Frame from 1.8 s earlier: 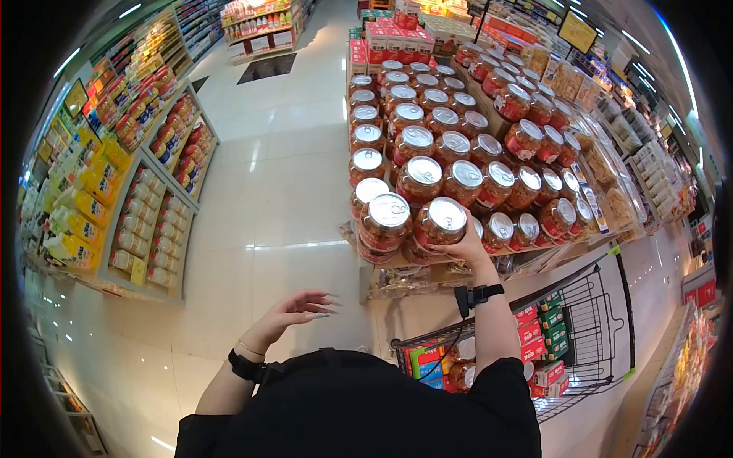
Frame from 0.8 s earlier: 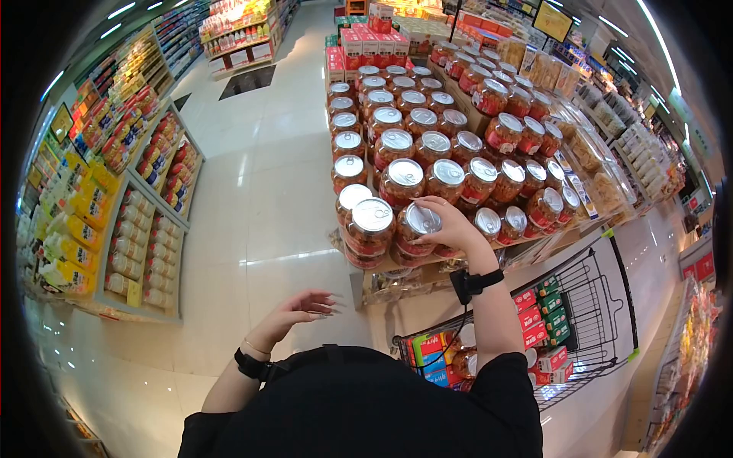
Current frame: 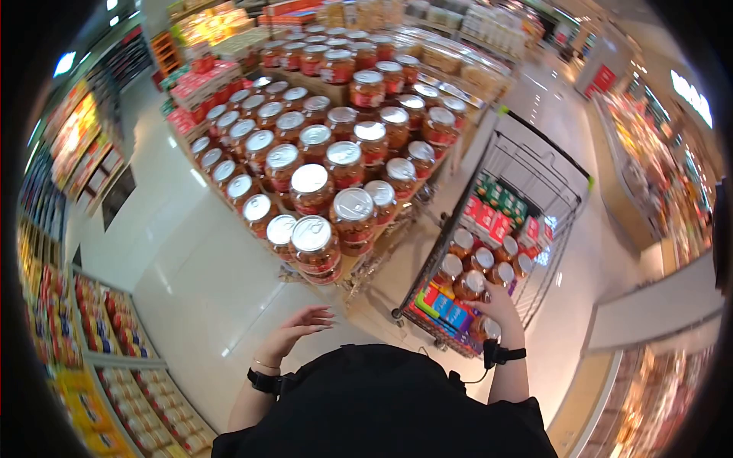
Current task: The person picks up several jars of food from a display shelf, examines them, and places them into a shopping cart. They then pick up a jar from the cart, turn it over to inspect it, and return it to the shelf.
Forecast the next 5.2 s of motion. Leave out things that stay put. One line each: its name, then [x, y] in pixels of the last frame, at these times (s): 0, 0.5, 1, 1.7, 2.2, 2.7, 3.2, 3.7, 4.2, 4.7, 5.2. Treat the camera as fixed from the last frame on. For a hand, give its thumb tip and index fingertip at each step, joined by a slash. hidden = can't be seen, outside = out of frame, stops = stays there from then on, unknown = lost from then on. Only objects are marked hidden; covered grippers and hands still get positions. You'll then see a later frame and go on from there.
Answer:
red-labeled jar with silver lid: [486, 329] [486, 329] [486, 329] [489, 320] [498, 308] [490, 299] [403, 308] [403, 290] [445, 251] [437, 252] [459, 254]
left hand: [315, 328]/[327, 307] [387, 323]/[394, 305] [437, 302]/[435, 269] [445, 279]/[451, 264] [444, 287]/[452, 263] [465, 283]/[475, 266] [371, 290]/[407, 293] [371, 284]/[386, 287] [419, 263]/[427, 265] [420, 254]/[435, 248] [455, 263]/[441, 252]
right hand: [470, 306]/[481, 282] [456, 356]/[483, 336] [480, 350]/[479, 346] [488, 332]/[499, 311] [501, 321]/[507, 302] [512, 323]/[511, 275] [440, 330]/[434, 274] [424, 301]/[409, 276] [474, 234]/[447, 235] [500, 217]/[466, 231] [494, 251]/[464, 239]

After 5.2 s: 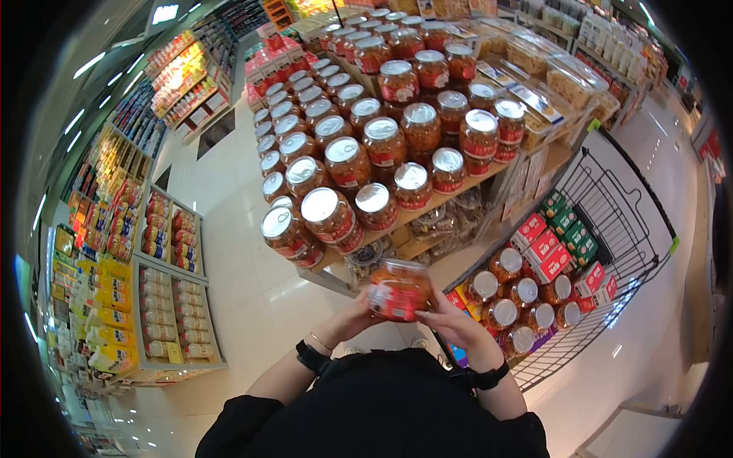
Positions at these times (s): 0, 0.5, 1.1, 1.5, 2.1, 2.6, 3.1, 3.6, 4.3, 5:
red-labeled jar with silver lid: [400, 291] [420, 303] [412, 306] [395, 304] [261, 317] [181, 332] [186, 327] [237, 316] [397, 302] [450, 322]
left hand: [369, 299]/[393, 279] [384, 333]/[393, 290] [374, 345]/[383, 298] [357, 345]/[366, 298] [229, 316]/[268, 300] [170, 334]/[188, 321] [168, 331]/[191, 321] [191, 323]/[232, 309] [337, 306]/[372, 293] [398, 330]/[423, 308]
right hand: [429, 309]/[419, 276] [436, 318]/[427, 290] [448, 289]/[418, 289] [430, 285]/[401, 290] [298, 302]/[281, 305] [181, 329]/[194, 319] [188, 337]/[196, 319] [248, 321]/[252, 308] [421, 313]/[405, 295] [474, 341]/[462, 312]

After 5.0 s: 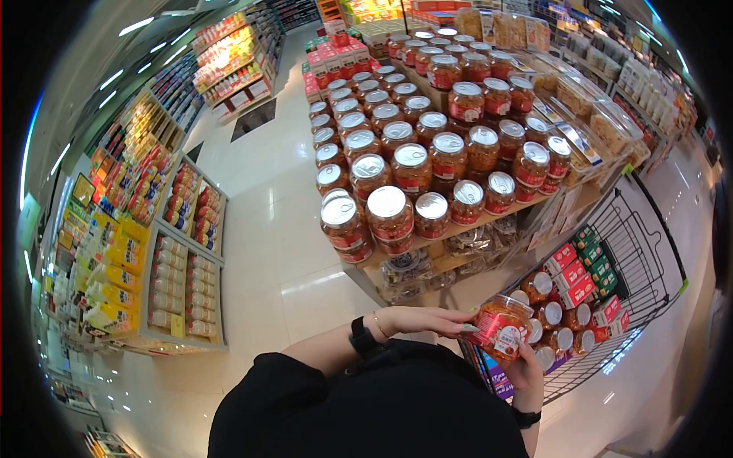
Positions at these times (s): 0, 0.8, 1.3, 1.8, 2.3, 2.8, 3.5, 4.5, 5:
red-labeled jar with silver lid: [500, 327] [471, 320] [498, 322] [509, 325] [496, 323] [459, 316] [295, 335] [329, 343] [431, 350]
left hand: [460, 328]/[477, 312] [435, 326]/[446, 316] [461, 317]/[471, 306] [471, 320]/[479, 316] [458, 325]/[467, 313] [421, 327]/[429, 313] [264, 347]/[282, 335] [287, 344]/[310, 330] [372, 351]/[403, 334]
right hand: [519, 346]/[508, 321] [485, 325]/[473, 315] [511, 332]/[501, 315] [540, 321]/[511, 315] [519, 322]/[502, 312] [472, 320]/[463, 304] [284, 342]/[305, 324] [328, 356]/[346, 320] [436, 374]/[451, 323]

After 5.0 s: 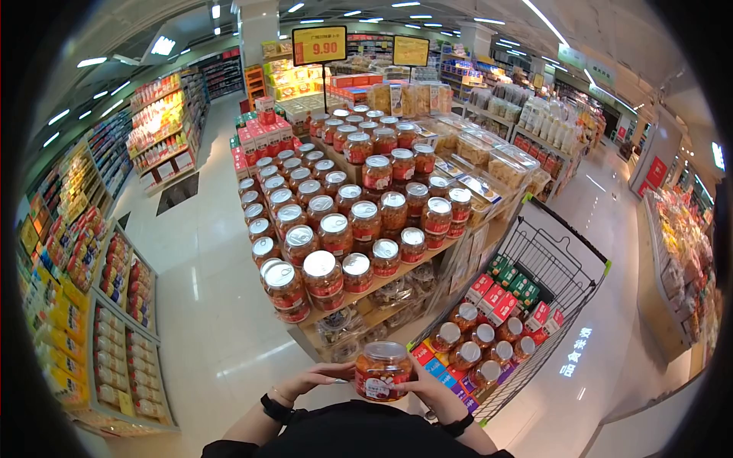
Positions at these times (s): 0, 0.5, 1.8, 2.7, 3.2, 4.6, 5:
red-labeled jar with silver lid: [383, 371] [383, 372] [186, 364] [192, 284] [214, 264] [257, 239] [260, 238]
left hand: [334, 381]/[355, 365] [333, 376]/[354, 369] [168, 369]/[174, 352] [172, 270]/[181, 270] [201, 241]/[212, 246] [209, 231]/[216, 238] [214, 243]/[221, 252]
right hand: [394, 387]/[393, 349] [397, 379]/[395, 360] [173, 354]/[190, 344] [191, 263]/[196, 270] [214, 247]/[223, 250] [243, 242]/[265, 217] [230, 285]/[241, 276]

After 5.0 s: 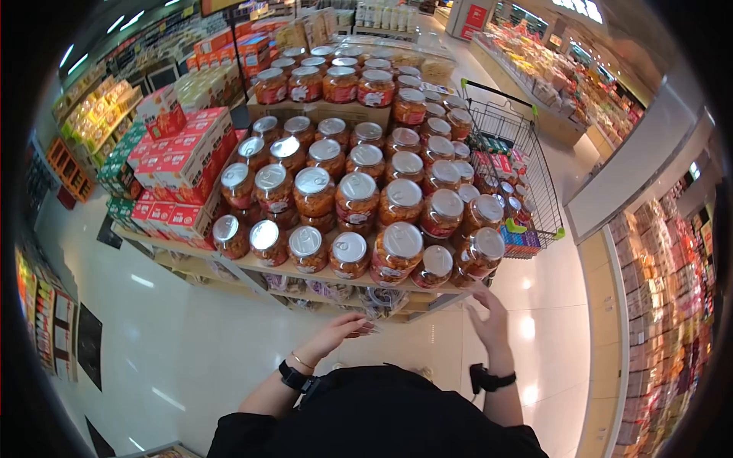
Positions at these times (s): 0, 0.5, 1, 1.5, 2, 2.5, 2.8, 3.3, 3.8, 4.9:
red-labeled jar with silver lid: hidden [523, 211] [523, 211] [523, 211] [523, 211] [524, 211] [524, 213] [533, 214] [580, 230] [586, 297]
left hand: [360, 320]/[371, 319] [524, 334]/[524, 335] [588, 322]/[587, 327] [592, 237]/[593, 241] [550, 183]/[549, 183] [543, 213]/[533, 211] [563, 242]/[547, 234] [570, 245]/[557, 230] [573, 239]/[559, 231] [576, 304]/[559, 294]
right hand: [468, 308]/[480, 282] [561, 366]/[568, 356] [572, 397]/[583, 392] [603, 303]/[610, 297] [589, 200]/[584, 196] [519, 201]/[516, 201] [522, 216]/[523, 201] [533, 218]/[529, 198] [589, 231]/[571, 210] [578, 281]/[561, 284]

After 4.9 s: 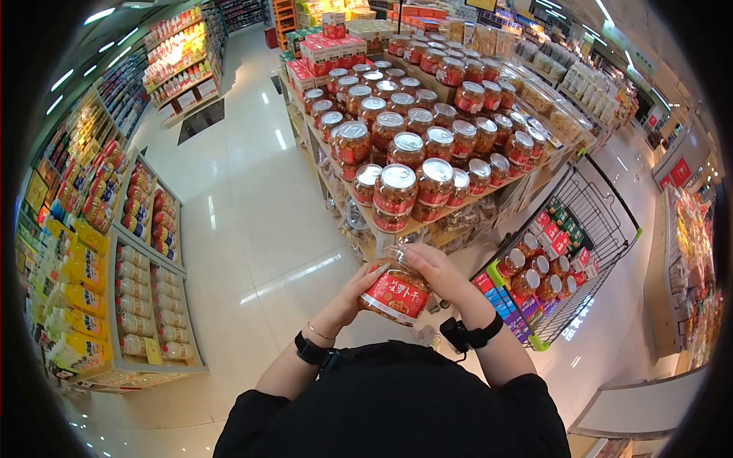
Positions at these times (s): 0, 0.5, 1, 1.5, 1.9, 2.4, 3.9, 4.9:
red-labeled jar with silver lid: [397, 289] [410, 246] [493, 195] [485, 157] [467, 162] [469, 164] [475, 167] [475, 167]
left hand: [376, 270]/[391, 262] [399, 260]/[389, 224] [480, 228]/[471, 170] [475, 211]/[474, 186] [465, 217]/[464, 195] [469, 222]/[467, 207] [492, 256]/[494, 251] [502, 260]/[498, 254]
right hand: [408, 257]/[399, 251] [423, 273]/[425, 230] [485, 232]/[495, 181] [483, 176]/[484, 150] [467, 184]/[467, 149] [467, 185]/[470, 150] [536, 274]/[546, 272] [542, 271]/[545, 267]

